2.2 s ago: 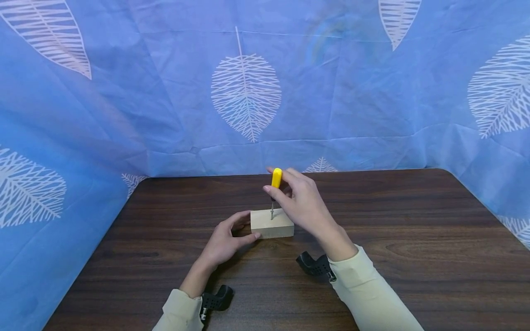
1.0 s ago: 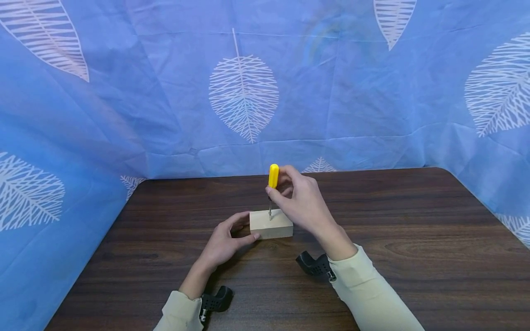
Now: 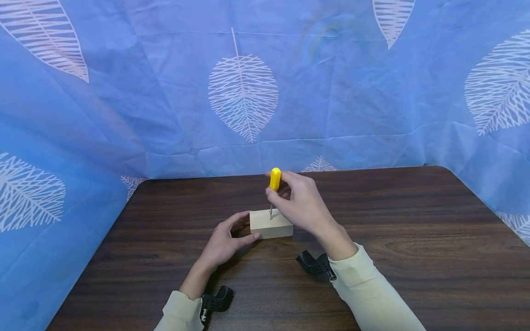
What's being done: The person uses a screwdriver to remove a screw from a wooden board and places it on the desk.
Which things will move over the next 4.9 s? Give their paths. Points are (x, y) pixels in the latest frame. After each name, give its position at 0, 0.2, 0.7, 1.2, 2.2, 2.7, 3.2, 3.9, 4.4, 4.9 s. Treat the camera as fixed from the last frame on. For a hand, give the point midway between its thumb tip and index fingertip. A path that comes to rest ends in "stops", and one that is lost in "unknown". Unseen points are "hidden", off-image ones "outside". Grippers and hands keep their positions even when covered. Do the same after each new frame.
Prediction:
yellow-handled screwdriver: (273, 189) (273, 190) (273, 189) (273, 189) (271, 188) (300, 184) (362, 241) stops
small metal screw: (271, 216) (271, 215) (271, 216) (271, 215) (271, 215) (269, 215) (269, 215) (269, 215) (268, 215) (286, 206)
right hand: (271, 185) (269, 186) (274, 186) (271, 186) (271, 188) (301, 179) (363, 231) (313, 209) (274, 217) (292, 210)

